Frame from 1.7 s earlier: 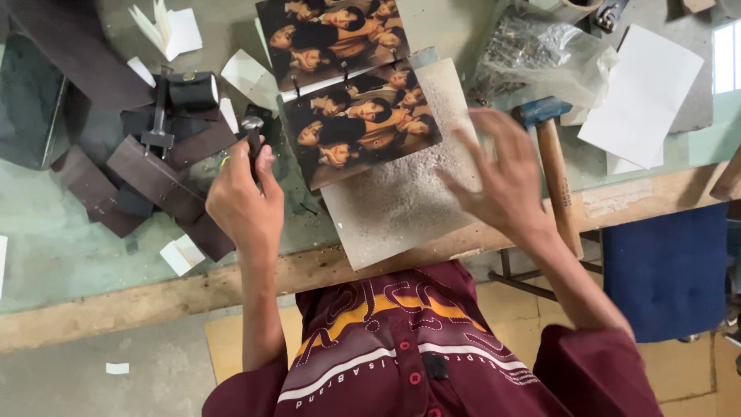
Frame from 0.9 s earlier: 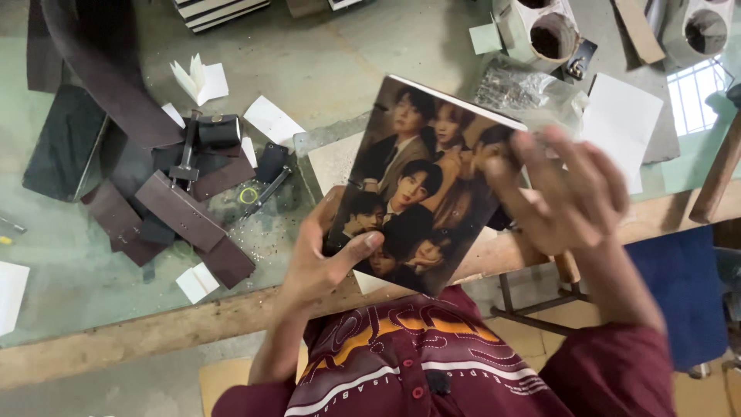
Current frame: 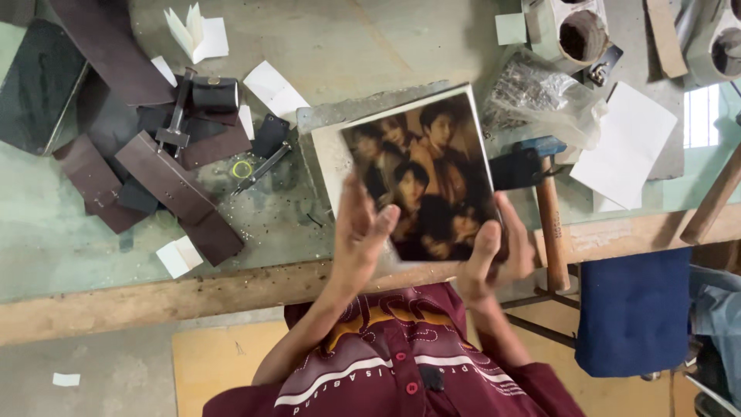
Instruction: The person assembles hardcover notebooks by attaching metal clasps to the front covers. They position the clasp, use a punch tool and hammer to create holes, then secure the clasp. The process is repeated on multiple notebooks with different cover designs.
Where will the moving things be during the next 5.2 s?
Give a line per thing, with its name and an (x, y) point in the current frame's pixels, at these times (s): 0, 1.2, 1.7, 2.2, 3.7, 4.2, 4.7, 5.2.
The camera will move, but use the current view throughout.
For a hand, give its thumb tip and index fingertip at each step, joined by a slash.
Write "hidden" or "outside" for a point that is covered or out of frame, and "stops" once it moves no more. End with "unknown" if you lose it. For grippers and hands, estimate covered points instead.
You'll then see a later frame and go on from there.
hardcover notebook with group portrait cover: (423, 180) (232, 14) hidden hidden outside outside outside outside
left hand: (387, 208)/(359, 162) (204, 28)/outside outside unknown
right hand: (485, 218)/(497, 192) (446, 227)/(469, 201) (466, 233)/(465, 215) (467, 235)/(466, 214) (476, 235)/(475, 215) (477, 242)/(477, 222) (658, 82)/(723, 57) outside

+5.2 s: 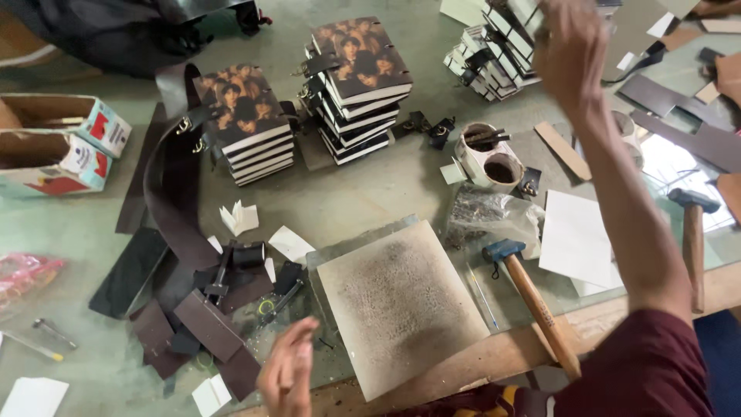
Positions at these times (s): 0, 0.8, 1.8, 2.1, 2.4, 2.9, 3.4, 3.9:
hardcover notebook with group portrait cover: hidden (389, 298) (413, 325) (435, 334) (433, 335) (387, 342) (404, 331) (393, 336)
left hand: (308, 342)/(309, 319) (352, 294)/(337, 264) (386, 342)/(368, 313) (410, 337)/(389, 322) (413, 356)/(384, 328) (380, 352)/(359, 328) (370, 339)/(362, 315) (361, 338)/(353, 321)
right hand: (541, 36)/(527, 18) (435, 336)/(445, 309) (439, 335)/(436, 306) (443, 335)/(443, 317) (434, 331)/(431, 315) (447, 325)/(447, 314) (457, 335)/(449, 318) (456, 331)/(454, 317)

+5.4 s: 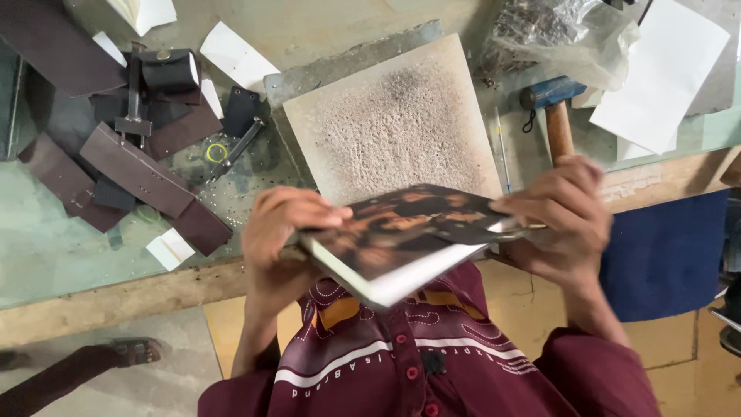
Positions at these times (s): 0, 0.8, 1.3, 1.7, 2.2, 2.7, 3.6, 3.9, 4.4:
hardcover notebook with group portrait cover: (403, 237) (410, 236) (447, 232) (448, 237) (415, 248) (421, 214) (380, 185) stops
left hand: (363, 242)/(336, 214) (365, 253)/(341, 214) (405, 252)/(393, 235) (418, 257)/(397, 232) (395, 256)/(362, 221) (362, 211)/(357, 187) (343, 143)/(333, 126) (352, 136)/(334, 118) (425, 217)/(423, 195)
right hand: (481, 217)/(494, 203) (481, 225)/(491, 213) (438, 220)/(437, 194) (438, 224)/(436, 194) (459, 227)/(465, 198) (502, 228)/(501, 206) (429, 234)/(460, 220) (428, 227)/(456, 227) (440, 222)/(466, 200)

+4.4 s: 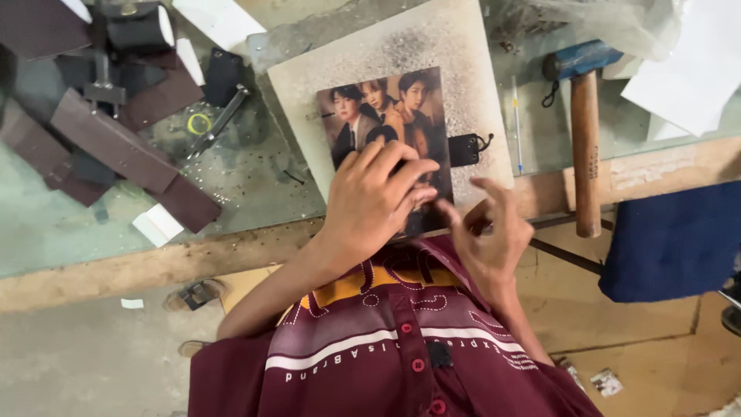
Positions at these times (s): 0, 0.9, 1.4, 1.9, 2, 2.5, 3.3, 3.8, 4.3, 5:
hardcover notebook with group portrait cover: (384, 151) (398, 157) (399, 158) (396, 157) (396, 157) (387, 152) (392, 152) (392, 154) (393, 156) (387, 148)
left hand: (433, 193)/(432, 169) (385, 170)/(400, 160) (372, 189)/(315, 140) (373, 205)/(341, 192) (373, 207)/(343, 197) (372, 214)/(347, 222) (369, 218)/(350, 220) (370, 219)/(350, 222) (369, 218)/(347, 223) (435, 188)/(433, 161)
right hand: (448, 197)/(480, 174) (440, 189)/(476, 165) (446, 199)/(458, 179) (447, 206)/(460, 198) (447, 207)/(460, 198) (453, 230)/(467, 197) (453, 229)/(465, 203) (450, 232)/(465, 203) (452, 235)/(465, 206) (440, 211)/(478, 167)

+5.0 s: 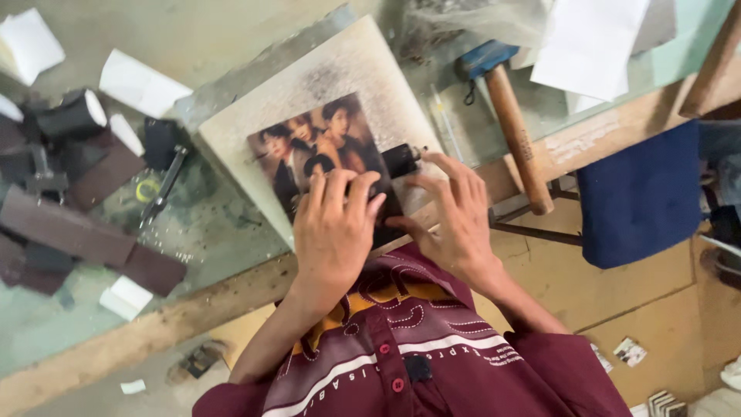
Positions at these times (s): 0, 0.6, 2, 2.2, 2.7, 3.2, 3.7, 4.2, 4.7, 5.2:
hardcover notebook with group portrait cover: (324, 171) (332, 178) (322, 180) (324, 181) (324, 184) (325, 188) stops
thin pen refill with blue tip: (446, 122) (446, 122) (446, 122) (446, 122) (472, 136) (448, 169) (428, 182) (434, 186) (428, 187) (424, 189)
left hand: (379, 200)/(369, 175) (374, 204)/(374, 182) (366, 201)/(355, 199) (363, 200)/(354, 201) (362, 202)/(356, 200) (358, 210)/(355, 201) stops
right hand: (391, 219)/(413, 171) (394, 205)/(391, 137) (387, 216)/(384, 185) (442, 165)/(442, 145) (482, 148)/(485, 138) (407, 172)/(422, 164) (381, 177)/(390, 173) (388, 181)/(398, 178) (380, 180)/(390, 176) (378, 178)/(387, 177)

